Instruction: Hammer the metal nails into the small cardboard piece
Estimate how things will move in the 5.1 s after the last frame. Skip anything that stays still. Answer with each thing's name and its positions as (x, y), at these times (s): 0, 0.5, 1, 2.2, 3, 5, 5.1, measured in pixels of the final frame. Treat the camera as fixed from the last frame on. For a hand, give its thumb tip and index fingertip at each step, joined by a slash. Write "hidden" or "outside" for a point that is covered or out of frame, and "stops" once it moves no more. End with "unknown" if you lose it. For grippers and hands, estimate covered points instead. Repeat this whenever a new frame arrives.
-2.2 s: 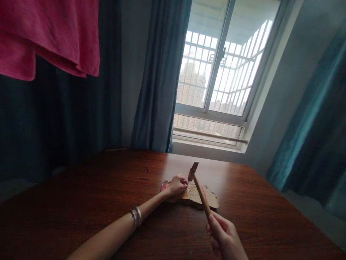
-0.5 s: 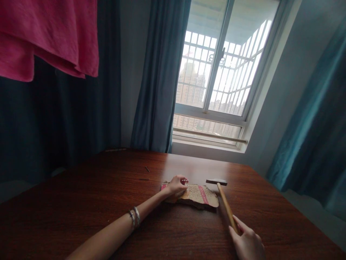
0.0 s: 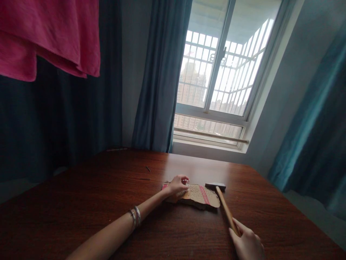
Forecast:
thin metal nail: (148, 170) (148, 170) (149, 170) (177, 161) (193, 180) (190, 185) (190, 185)
left hand: (188, 188)/(189, 181) (182, 176)/(186, 172) (151, 167)/(148, 165) (175, 164)/(175, 165) (187, 177)/(189, 171) (191, 184)/(192, 183) (191, 184)/(191, 184)
right hand: (233, 228)/(231, 219) (236, 230)/(234, 220) (236, 230)/(234, 221) (190, 174)/(187, 173) (196, 177)/(194, 178) (232, 215)/(233, 210) (234, 227)/(236, 222)

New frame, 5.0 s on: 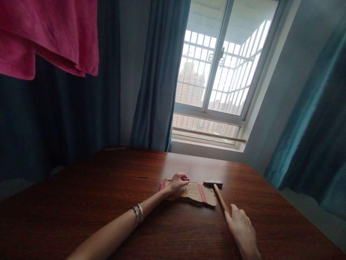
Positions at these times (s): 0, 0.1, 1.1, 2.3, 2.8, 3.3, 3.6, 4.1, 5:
wooden-handled hammer: (224, 207) (225, 208) (204, 195) (203, 196) (226, 204) (228, 207) (229, 208) (232, 215) (232, 215)
thin metal nail: (143, 178) (143, 178) (143, 178) (143, 178) (143, 178) (143, 178) (143, 178) (147, 176) (155, 173)
left hand: (189, 182)/(189, 181) (189, 182)/(189, 181) (189, 182)/(189, 182) (188, 183)/(189, 183) (188, 182)/(188, 182) (188, 183)/(189, 182) (190, 182)/(189, 180) (171, 162)/(170, 163) (155, 174)/(155, 175)
right hand: (228, 210)/(229, 206) (231, 222)/(232, 217) (212, 212)/(208, 206) (211, 212)/(207, 207) (232, 221)/(232, 215) (236, 225)/(234, 217) (237, 226)/(234, 218) (239, 228)/(237, 220) (209, 207)/(205, 202)

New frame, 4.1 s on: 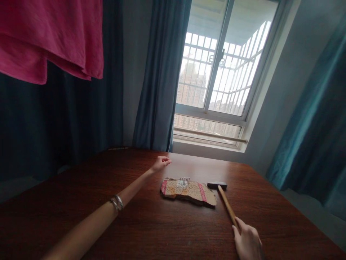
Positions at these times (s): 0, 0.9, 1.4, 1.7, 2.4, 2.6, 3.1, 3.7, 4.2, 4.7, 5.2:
wooden-handled hammer: (229, 209) (229, 209) (229, 209) (229, 209) (229, 209) (229, 209) (229, 209) (231, 212) (225, 194) (206, 195) (207, 196)
thin metal nail: (149, 175) (157, 172) (188, 179) (193, 179) (191, 182) stops
left hand: (172, 161)/(171, 163) (157, 173)/(156, 174) (189, 180)/(188, 182) (189, 170)/(189, 171) (189, 172)/(189, 175) (192, 178)/(191, 177) (192, 180)/(191, 179) stops
right hand: (238, 226)/(236, 218) (209, 205)/(204, 200) (190, 179)/(187, 179) (195, 175)/(193, 176) (192, 179)/(191, 179) (192, 179)/(190, 180) (191, 182)/(190, 182) (236, 225)/(238, 222) (228, 209)/(226, 219) (214, 210)/(214, 221) (215, 212)/(215, 223)

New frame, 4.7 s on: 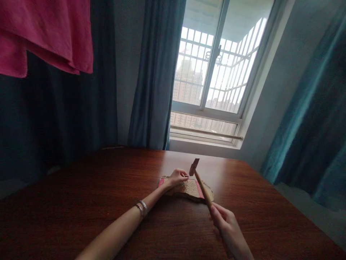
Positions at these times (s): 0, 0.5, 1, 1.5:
right hand: (211, 207)/(211, 217) (213, 208)/(212, 219) (212, 208)/(210, 219) (212, 211)/(210, 205)

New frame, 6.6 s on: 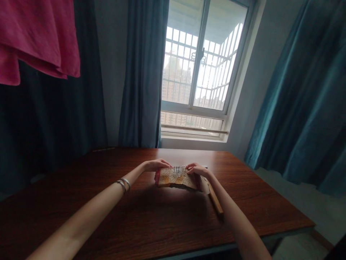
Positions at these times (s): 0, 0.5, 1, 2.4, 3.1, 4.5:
wooden-handled hammer: (214, 195) (214, 195) (214, 195) (214, 195) hidden (206, 189)
small torn cardboard piece: (181, 179) (223, 176) (228, 181) (226, 177) (165, 163) (149, 165)
left hand: (169, 168)/(171, 169) (175, 163)/(173, 167) (175, 169)/(174, 170) (172, 170)/(174, 169) (147, 154)/(147, 151) (141, 169)/(136, 165)
right hand: (189, 173)/(186, 170) (226, 170)/(226, 169) (233, 180)/(236, 181) (227, 176)/(227, 177) (171, 163)/(171, 163) (191, 169)/(192, 167)

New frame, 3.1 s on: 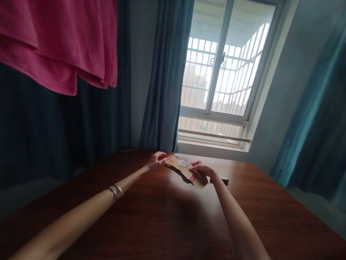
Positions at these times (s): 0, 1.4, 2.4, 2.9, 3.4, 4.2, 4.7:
wooden-handled hammer: hidden (230, 206) (182, 193) (131, 199) (135, 199) (142, 201) (142, 201)
small torn cardboard piece: (185, 170) (168, 170) stops
left hand: (167, 158)/(167, 155) (161, 172)/(156, 168) (150, 158)/(149, 160) (150, 163)/(151, 165) (158, 164)/(158, 164) (160, 163)/(160, 164) (158, 169)/(159, 169)
right hand: (191, 170)/(190, 171) (212, 179)/(212, 177) (190, 203)/(190, 204) (144, 210)/(144, 205) (140, 205)/(143, 203) (171, 165)/(170, 165) (168, 163)/(168, 163)

